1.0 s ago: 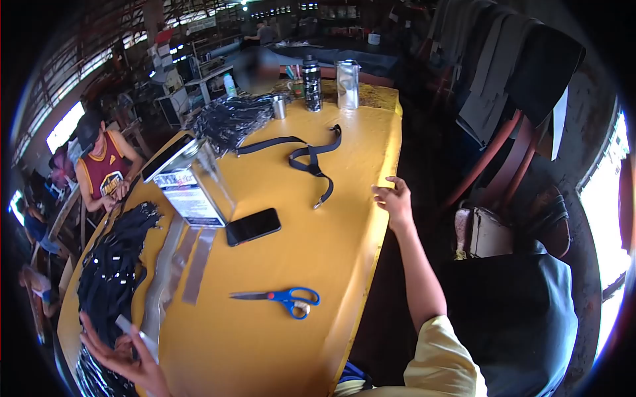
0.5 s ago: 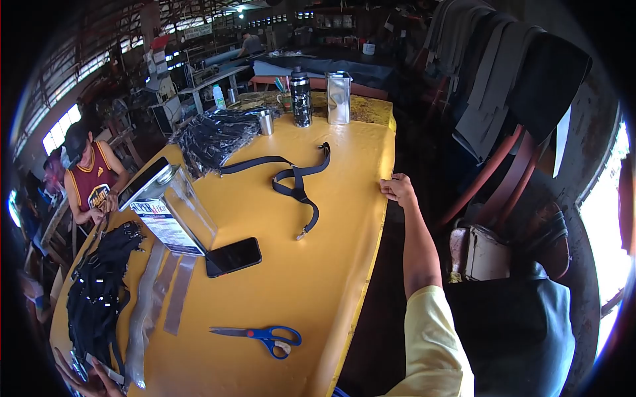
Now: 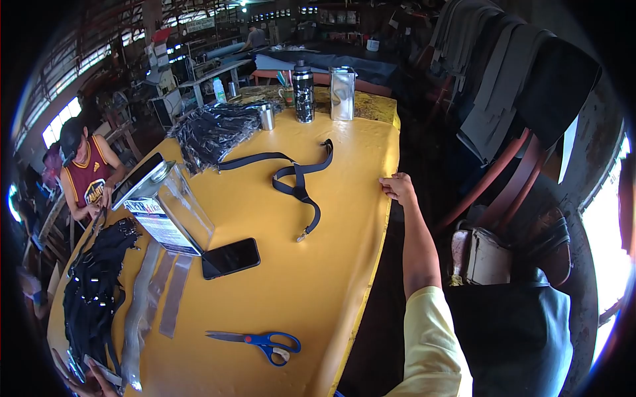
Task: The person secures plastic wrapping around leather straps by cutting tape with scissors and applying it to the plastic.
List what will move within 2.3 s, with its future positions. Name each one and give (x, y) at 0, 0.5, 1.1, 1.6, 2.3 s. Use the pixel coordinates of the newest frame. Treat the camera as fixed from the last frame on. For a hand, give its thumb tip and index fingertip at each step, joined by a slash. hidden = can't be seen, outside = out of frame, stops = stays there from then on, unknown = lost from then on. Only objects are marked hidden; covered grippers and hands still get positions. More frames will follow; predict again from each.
right hand: (379, 179)/(388, 176) (382, 178)/(389, 183) (256, 164)/(255, 154) unknown

